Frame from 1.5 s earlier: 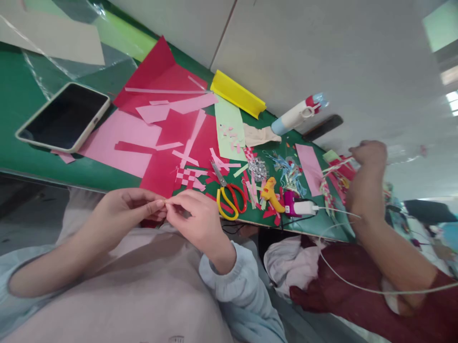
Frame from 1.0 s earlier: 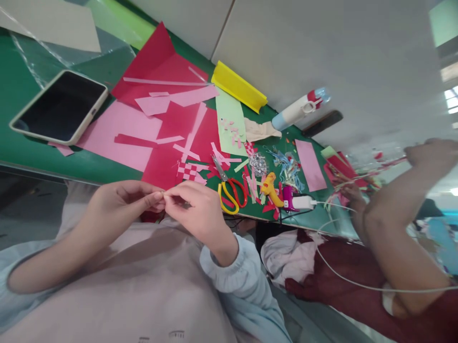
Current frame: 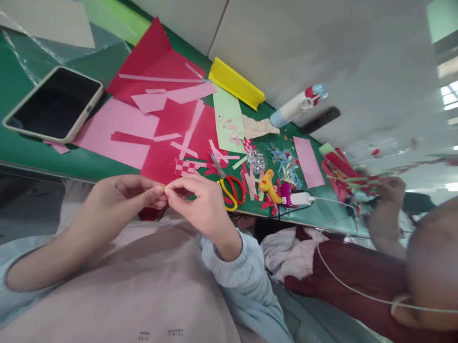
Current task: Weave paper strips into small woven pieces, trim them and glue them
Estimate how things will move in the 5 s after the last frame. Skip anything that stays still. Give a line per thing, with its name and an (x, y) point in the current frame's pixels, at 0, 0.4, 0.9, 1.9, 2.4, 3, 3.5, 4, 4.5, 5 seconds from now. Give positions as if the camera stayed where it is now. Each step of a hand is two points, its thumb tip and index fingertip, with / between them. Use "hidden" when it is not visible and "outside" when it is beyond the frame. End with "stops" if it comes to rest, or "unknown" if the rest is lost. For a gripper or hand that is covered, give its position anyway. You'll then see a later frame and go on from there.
left hand: (163, 191)/(159, 196) (165, 191)/(161, 198) (169, 191)/(164, 199) (167, 192)/(163, 199) (165, 193)/(162, 198) (168, 196)/(162, 198) (170, 196)/(163, 200) (170, 199)/(164, 201) (173, 197)/(167, 202) (173, 197)/(169, 199)
right hand: (169, 191)/(165, 197) (168, 191)/(167, 200) (168, 192)/(165, 196) (169, 193)/(165, 197) (170, 193)/(166, 199) (168, 193)/(166, 199) (171, 193)/(167, 201) (171, 195)/(168, 202) (171, 195)/(170, 202) (172, 196)/(173, 204)

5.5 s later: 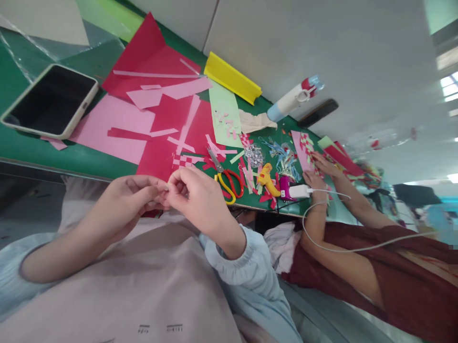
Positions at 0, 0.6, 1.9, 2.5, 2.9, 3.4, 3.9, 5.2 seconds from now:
small googly eye: hidden (153, 193) (181, 180) (181, 171) (179, 173) (179, 174) stops
left hand: (170, 193)/(168, 192) (149, 186)/(150, 187) (178, 181)/(176, 182) (183, 170)/(178, 175) (183, 174)/(177, 178) (181, 176)/(177, 180) stops
right hand: (172, 188)/(173, 194) (159, 190)/(158, 194) (184, 183)/(184, 184) (182, 172)/(180, 165) (178, 175)/(176, 171) (179, 176)/(178, 173) stops

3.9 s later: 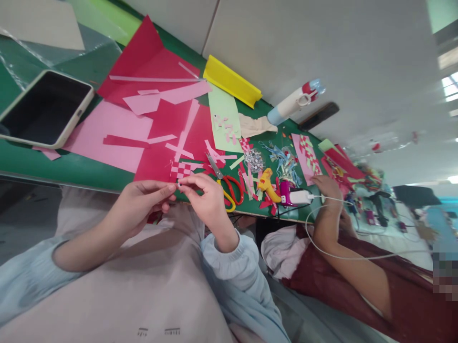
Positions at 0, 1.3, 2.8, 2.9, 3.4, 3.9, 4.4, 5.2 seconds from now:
small googly eye: (177, 184) (178, 187) (191, 168) (193, 169) (177, 172) stops
left hand: (179, 188)/(175, 191) (178, 188)/(174, 192) (170, 196)/(186, 195) (169, 195)/(185, 194) (171, 199)/(178, 199) (165, 189)/(170, 191) stops
right hand: (180, 185)/(176, 183) (180, 187)/(177, 186) (192, 170)/(190, 165) (195, 170)/(193, 165) (178, 171)/(176, 167) (178, 172)/(177, 168) stops

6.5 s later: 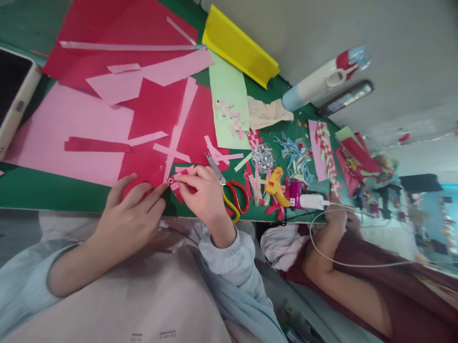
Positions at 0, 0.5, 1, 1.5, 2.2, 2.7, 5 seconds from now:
red and pink woven paper fish: (253, 138) (253, 138) (253, 138) (253, 138) (252, 134) (250, 134) (209, 120)
green and pink woven paper fish: (231, 116) (231, 116) (231, 116) (231, 116) (231, 116) (233, 120) (127, 141)
left hand: (158, 206)/(159, 210) (158, 207)/(159, 211) (160, 209)/(164, 212) (182, 210)/(180, 204) (213, 116)/(212, 119) (228, 118)/(229, 105) (111, 128)/(111, 112)
right hand: (179, 178)/(172, 177) (191, 178)/(179, 171) (197, 186)/(186, 182) (221, 171)/(220, 182) (251, 137)/(260, 130) (248, 139)/(259, 127) (214, 118)/(218, 102)

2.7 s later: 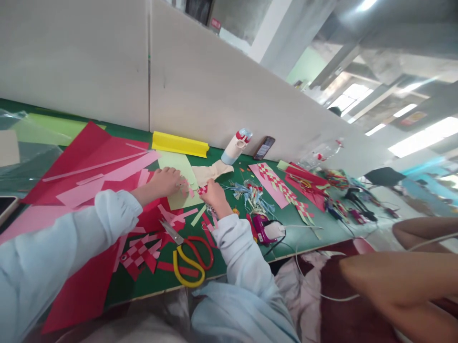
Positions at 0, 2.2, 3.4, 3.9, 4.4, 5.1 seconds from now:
small googly eye: hidden hidden hidden (126, 258) (115, 264) (98, 274)
red and pink woven paper fish: (139, 254) (139, 254) (139, 254) (137, 257) (130, 262) (113, 276)
red and pink woven paper fish: (203, 191) (151, 197) (81, 249) (54, 274) (58, 279) (62, 285)
green and pink woven paper fish: (183, 187) (80, 233) hidden (31, 258) stops
left hand: (180, 186)/(179, 177) (67, 228)/(72, 214) (54, 262)/(57, 261) (33, 289)/(34, 293) (38, 295)/(41, 297) (42, 298)/(50, 297)
right hand: (201, 196)/(207, 185) (152, 196)/(154, 185) (118, 244)/(118, 239) (132, 265)/(132, 251) (131, 254)/(121, 261) (107, 272)/(109, 258)

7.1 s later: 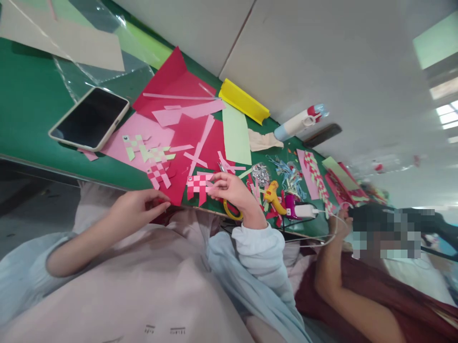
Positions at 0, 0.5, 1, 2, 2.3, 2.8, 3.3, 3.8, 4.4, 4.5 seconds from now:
yellow hot glue gun: (273, 195) (273, 195) (273, 195) (273, 195) (273, 195) (273, 195) (273, 195) (273, 195) (279, 190) (279, 187)
left hand: (171, 204)/(168, 207) (175, 186)/(166, 206) (190, 205)/(175, 216) (140, 203)/(146, 200) (131, 211)/(138, 205) (154, 192)/(160, 188) (182, 188)/(183, 187) (225, 207)/(223, 209) (220, 218)/(220, 220) (219, 219)/(220, 221)
right hand: (208, 194)/(210, 183) (225, 173)/(226, 166) (239, 192)/(240, 189) (226, 195)/(230, 186) (226, 194)/(230, 186) (226, 195)/(230, 186) (226, 195)/(230, 186) (269, 205)/(267, 199) (282, 202)/(283, 197) (283, 200)/(283, 194)

